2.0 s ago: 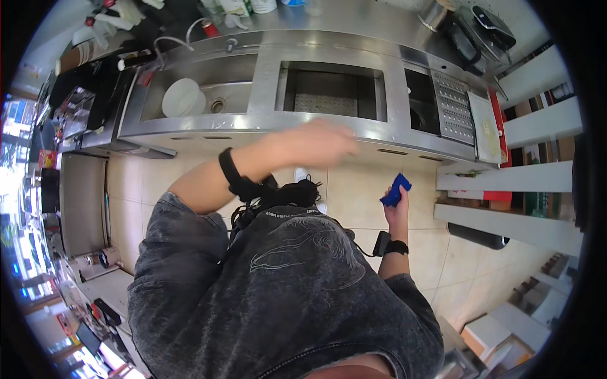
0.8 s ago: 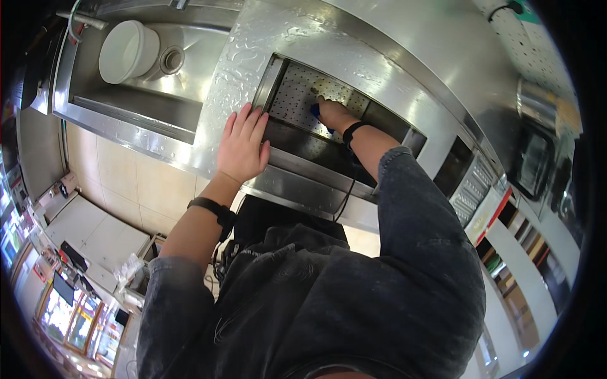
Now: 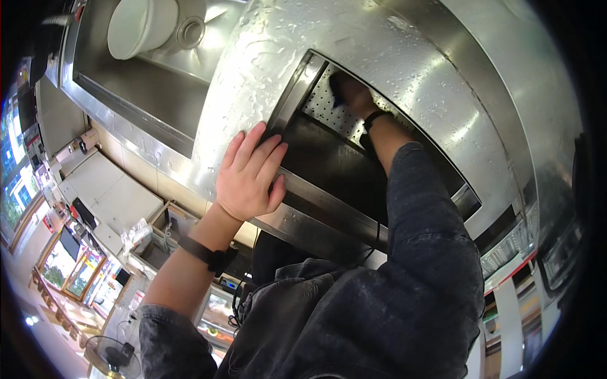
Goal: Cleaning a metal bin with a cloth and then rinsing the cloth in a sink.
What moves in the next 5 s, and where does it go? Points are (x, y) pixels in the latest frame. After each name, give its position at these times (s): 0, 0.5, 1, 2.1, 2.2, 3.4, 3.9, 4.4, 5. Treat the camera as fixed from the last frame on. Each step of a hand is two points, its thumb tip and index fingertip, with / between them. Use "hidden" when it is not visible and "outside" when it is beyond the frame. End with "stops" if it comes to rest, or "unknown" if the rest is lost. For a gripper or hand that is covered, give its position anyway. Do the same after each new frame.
blue cloth: (336, 86) (348, 76) (354, 77) (333, 81) (326, 88) (348, 72) (395, 97) (366, 121) (372, 139)
left hand: (275, 177)/(284, 145) (274, 179)/(281, 152) (275, 177)/(282, 152) (277, 176)/(282, 155) (277, 176)/(282, 154) (276, 176)/(284, 155) (274, 176)/(282, 155) stops
right hand: (339, 90)/(336, 86) (329, 94)/(325, 87) (346, 82)/(343, 78) (326, 88)/(324, 82) (324, 93)/(322, 86) (349, 80)/(350, 78) (394, 100)/(393, 96) (374, 128)/(374, 124) (378, 137)/(373, 132)

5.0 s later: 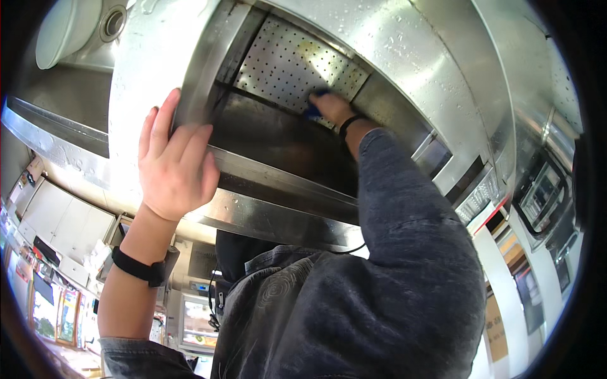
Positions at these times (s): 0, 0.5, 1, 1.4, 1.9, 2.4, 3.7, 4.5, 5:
blue cloth: (315, 105) (341, 78) (357, 78) (331, 127) (334, 123) (319, 118) (271, 99) (328, 80) (300, 88)
right hand: (321, 103)/(315, 98) (343, 74)/(344, 76) (361, 74)/(361, 78) (336, 112)/(337, 114) (340, 107)/(342, 108) (323, 116)/(326, 109) (277, 97)/(283, 87) (341, 99)/(338, 95) (301, 100)/(293, 93)

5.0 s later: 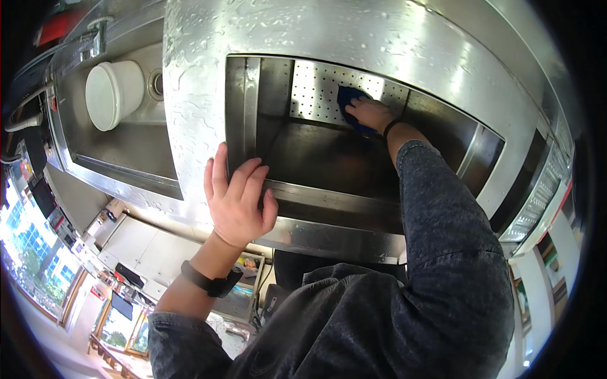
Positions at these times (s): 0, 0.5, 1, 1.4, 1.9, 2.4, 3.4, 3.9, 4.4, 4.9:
blue cloth: (351, 103) (331, 103) (337, 103) (294, 97) (296, 108) (301, 107) (314, 34) (308, 33) (374, 60) (383, 62)
right hand: (356, 115)/(347, 110) (338, 121)/(340, 114) (339, 121)/(342, 116) (296, 106)/(301, 102) (300, 113)/(309, 109) (308, 101)/(310, 95) (321, 47)/(312, 38) (322, 44)/(319, 38) (390, 59)/(393, 60) (395, 48)/(400, 45)

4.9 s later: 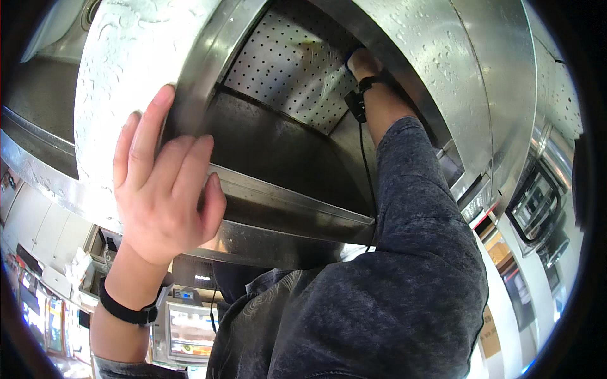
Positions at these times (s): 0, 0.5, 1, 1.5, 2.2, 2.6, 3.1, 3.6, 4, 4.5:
blue cloth: (351, 61) (308, 119) (325, 100) (350, 74) (337, 73) (332, 82) (341, 82) stops
small pale scrap of debris: hidden hidden hidden hidden hidden hidden (312, 124) (311, 127) (325, 137) (382, 285)
right hand: (360, 52)/(364, 52) (317, 114)/(319, 116) (327, 103)/(328, 103) (344, 77)/(349, 77) (340, 73)/(343, 76) (339, 81)/(348, 87) (311, 128)/(324, 135) (307, 123)/(314, 126) (327, 135)/(327, 134) (383, 293)/(381, 289)

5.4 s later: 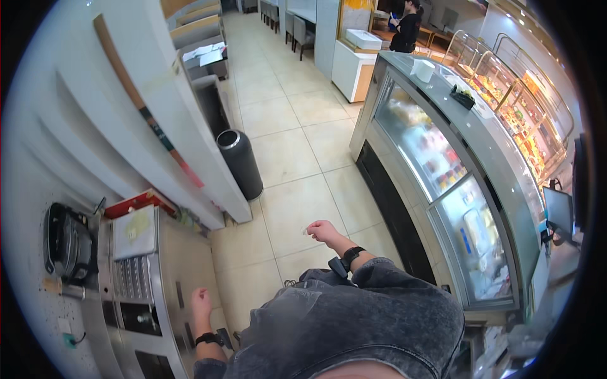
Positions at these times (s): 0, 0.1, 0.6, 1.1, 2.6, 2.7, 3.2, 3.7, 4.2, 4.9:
small pale scrap of debris: (305, 232) (310, 213) (282, 167) (242, 134) hidden hidden hidden hidden hidden hidden
left hand: (206, 291)/(204, 289) (200, 281)/(199, 280) (180, 257)/(183, 260) (208, 284)/(210, 286) (332, 267)/(334, 268) (331, 266)/(333, 268) (291, 294)/(293, 294) (279, 347)/(281, 346) (224, 363)/(223, 365) outside
right hand: (307, 232)/(307, 231) (310, 212)/(311, 212) (284, 162)/(284, 164) (242, 133)/(242, 134) (222, 126)/(220, 131) (223, 123)/(220, 128) (246, 112)/(241, 117) (227, 179)/(228, 191) (144, 310)/(150, 313) outside

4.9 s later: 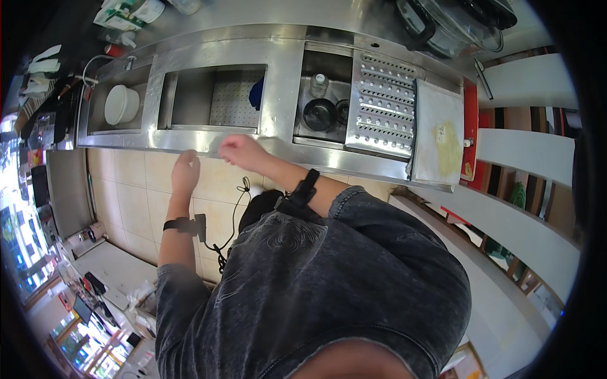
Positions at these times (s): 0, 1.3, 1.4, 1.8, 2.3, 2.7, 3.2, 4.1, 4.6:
blue cloth: (257, 95) (271, 108) (272, 108) (268, 108) (257, 99) (243, 116) (238, 104) (243, 87) (289, 93)
left hand: (195, 158)/(194, 152) (171, 128)/(172, 117) stops
right hand: (221, 149)/(222, 152) (267, 103)/(266, 91) (262, 107)/(261, 98) (260, 102)/(253, 96) (250, 107)/(244, 104) (236, 115)/(229, 113) (231, 109)/(225, 104) (230, 97)/(231, 86) (264, 93)/(268, 84)

